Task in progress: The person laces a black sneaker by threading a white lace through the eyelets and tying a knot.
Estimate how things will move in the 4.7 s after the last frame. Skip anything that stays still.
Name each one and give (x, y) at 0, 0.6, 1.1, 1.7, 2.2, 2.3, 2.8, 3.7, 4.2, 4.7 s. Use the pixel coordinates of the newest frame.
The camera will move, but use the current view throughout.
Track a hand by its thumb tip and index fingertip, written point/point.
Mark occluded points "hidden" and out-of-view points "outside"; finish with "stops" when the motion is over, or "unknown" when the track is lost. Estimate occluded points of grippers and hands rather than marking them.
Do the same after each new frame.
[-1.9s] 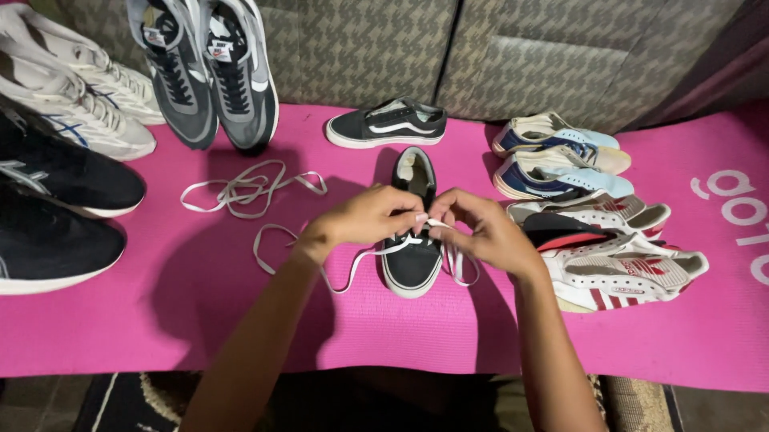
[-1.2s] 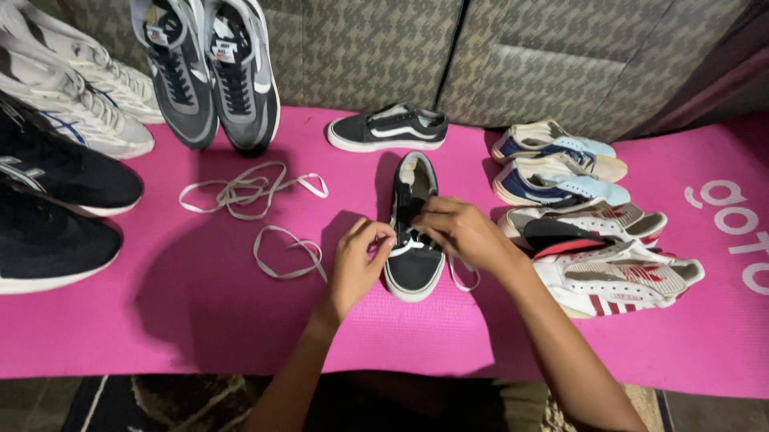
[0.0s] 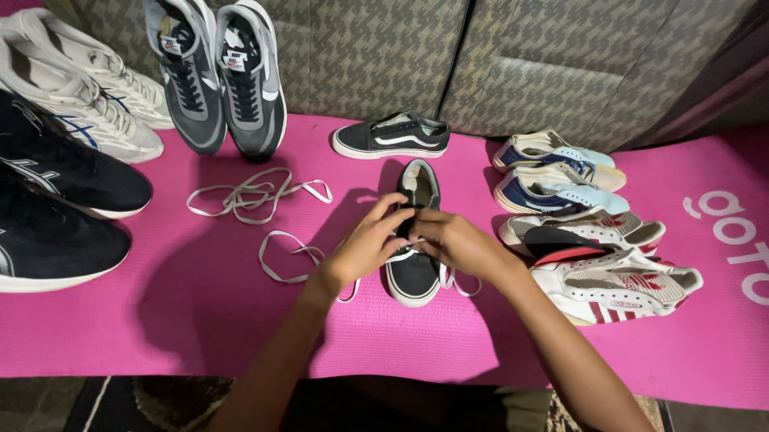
white shoelace: (406, 253) (414, 246) (413, 245) (412, 243) (411, 246) (411, 243) (415, 241) (423, 240) (412, 243) (414, 244)
left hand: (404, 242)/(415, 217) (407, 241)/(411, 234) (405, 243)/(411, 233) (406, 240)/(408, 233) (405, 240)/(410, 230) (404, 241)/(412, 230) (402, 241)/(412, 230) (415, 238)/(415, 236) (352, 201)/(351, 205) (329, 195)/(329, 203)
right hand: (416, 251)/(413, 243) (434, 247)/(429, 233) (436, 258)/(432, 250) (417, 243)/(418, 224) (425, 244)/(421, 221) (431, 249)/(422, 223) (514, 218)/(509, 199) (557, 193)/(556, 189) (570, 193)/(567, 188) (563, 198)/(557, 192)

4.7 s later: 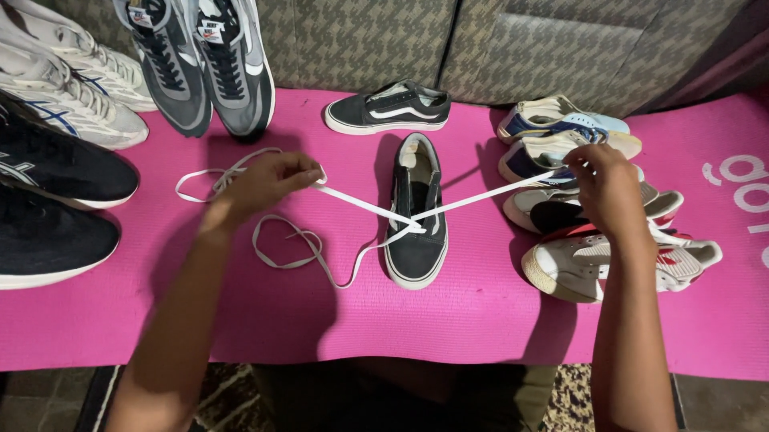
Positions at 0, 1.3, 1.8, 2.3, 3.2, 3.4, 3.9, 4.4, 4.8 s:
left hand: (319, 176)/(319, 184) (422, 224)/(415, 207) (414, 224)/(408, 217) (411, 225)/(405, 216) (415, 218)/(410, 217) (416, 201)/(416, 192) (438, 181)/(429, 182) (430, 166)/(415, 184) (435, 165)/(419, 180)
right hand: (575, 169)/(567, 163) (421, 222)/(418, 214) (424, 220)/(422, 214) (506, 200)/(506, 195) (665, 166)/(660, 162) (586, 171)/(585, 151) (431, 228)/(433, 214) (425, 221)/(427, 215) (430, 216)/(430, 215)

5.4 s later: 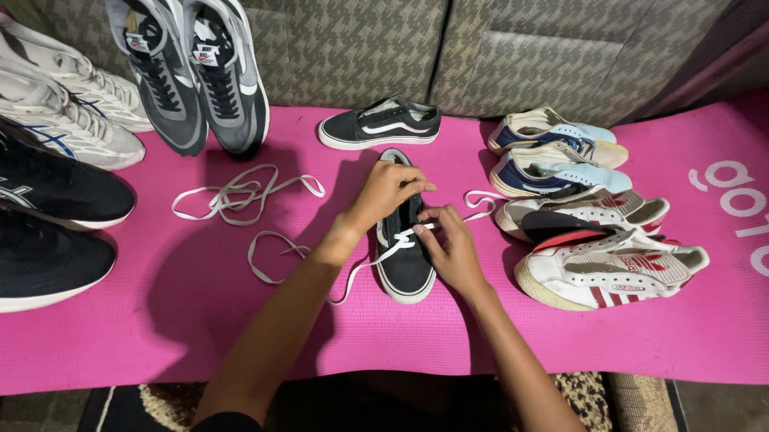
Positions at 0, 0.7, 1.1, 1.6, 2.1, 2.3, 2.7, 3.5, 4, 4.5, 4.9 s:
white shoelace: (404, 238) (402, 240) (399, 240) (398, 241) (385, 247) (384, 250) (385, 251) (384, 249) (387, 259) (446, 238) (440, 221)
left hand: (435, 184)/(433, 187) (424, 181)/(423, 190) (370, 226)/(371, 206) (357, 294)/(350, 264) (332, 278)/(334, 275) (329, 278)/(332, 275) (331, 279)/(332, 277) (324, 277)/(323, 273) (378, 265)/(387, 254) (441, 239)/(452, 235) (391, 232)/(396, 235)
right hand: (415, 228)/(419, 221) (422, 238)/(425, 227) (455, 219)/(452, 205) (464, 226)/(454, 217) (328, 211)/(323, 198) (354, 192)/(341, 183) (394, 230)/(390, 219) (403, 261)/(399, 246) (382, 249)/(381, 242) (499, 205)/(491, 199) (600, 170)/(566, 154)

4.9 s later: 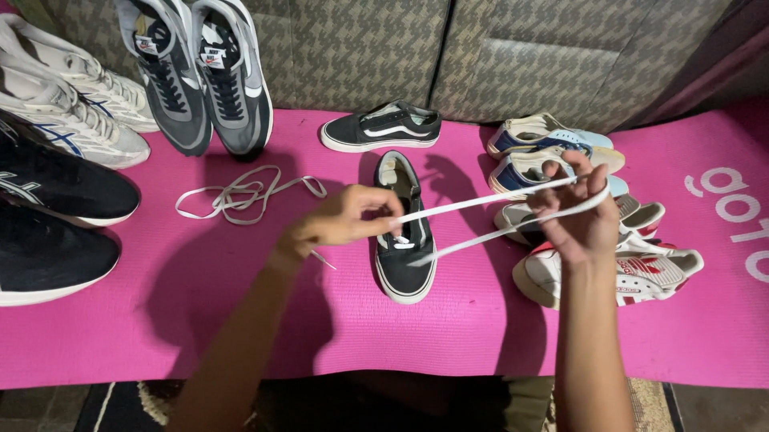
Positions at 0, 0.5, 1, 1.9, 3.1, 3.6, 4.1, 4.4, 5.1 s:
white shoelace: (445, 216) (405, 233) (403, 239) (385, 235) (385, 235) (362, 240) (345, 238) (344, 248) (326, 251)
left hand: (397, 226)/(401, 229) (394, 235)/(401, 233) (392, 244)/(396, 245) (332, 247)/(327, 256) (364, 238)/(363, 239) (294, 224)/(290, 233) (203, 212)/(202, 224) (208, 230)/(216, 243) (396, 234)/(403, 224)
right hand: (600, 169)/(567, 153) (460, 211)/(441, 183) (414, 234)/(420, 241) (449, 224)/(452, 236) (431, 236)/(429, 243) (429, 252)/(426, 250) (449, 243)/(438, 243) (439, 243)/(429, 244) (425, 250)/(417, 252)

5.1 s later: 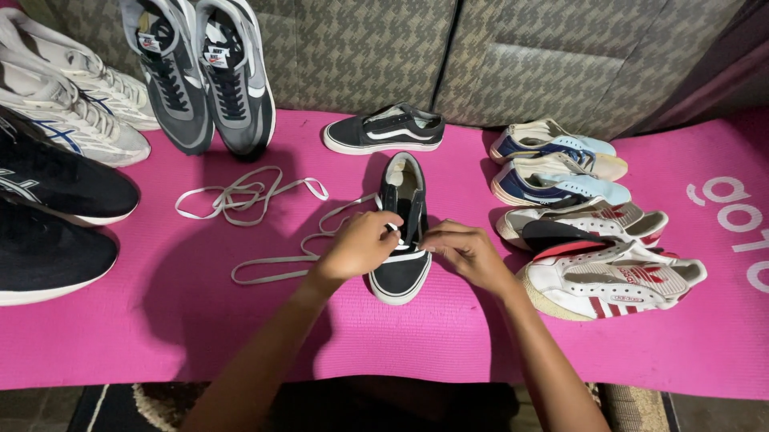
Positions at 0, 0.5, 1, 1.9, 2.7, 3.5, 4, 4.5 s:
white shoelace: (327, 250) (327, 251) (325, 250) (324, 247) (366, 236) (373, 235) (384, 235) (371, 205)
left hand: (397, 234)/(405, 225) (399, 238)/(408, 240) (400, 232)/(409, 238) (400, 229)/(403, 230) (325, 155)/(328, 155) (352, 209)/(354, 199) (367, 226)/(377, 212) (293, 146)/(304, 138)
right hand: (427, 250)/(419, 252) (428, 246)/(421, 249) (418, 243)/(413, 244) (414, 230)/(410, 228) (418, 234)/(417, 231) (412, 230)/(412, 231) (412, 231)/(410, 230) (420, 231)/(409, 229)

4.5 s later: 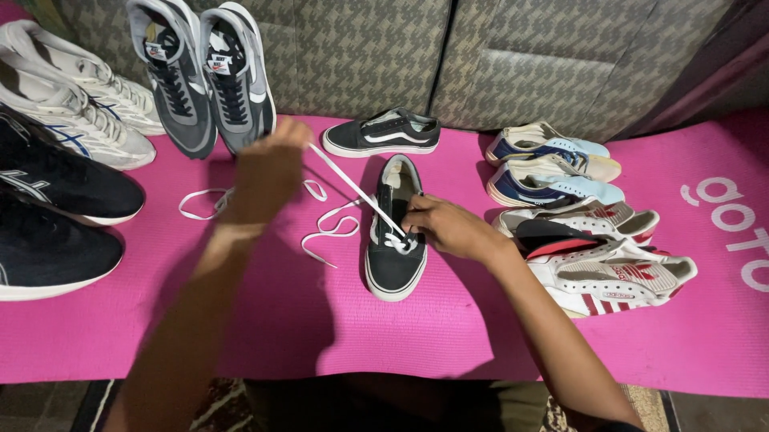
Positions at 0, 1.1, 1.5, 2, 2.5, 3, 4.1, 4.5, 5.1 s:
black sneaker with white stripe: (396, 228) (395, 230) (395, 231) (394, 230) (404, 231) (406, 231) (411, 236) stops
white shoelace: (371, 208) (362, 213) (363, 210) (373, 202) (376, 198) (379, 186) (385, 185) stops
left hand: (295, 151)/(305, 143) (278, 162)/(276, 163) (264, 140)/(264, 142) (327, 113)/(326, 103) (420, 268)/(375, 226) (404, 271)/(387, 232) (405, 244)/(402, 207) (399, 244)/(397, 205) (409, 257)/(398, 204)
right hand: (419, 233)/(408, 231) (405, 238)/(400, 237) (415, 233)/(407, 231) (383, 217)/(398, 223) (408, 179)/(403, 179) (415, 159)/(407, 172) (414, 163)/(403, 175) (415, 162)/(408, 176) (418, 161)/(410, 175)

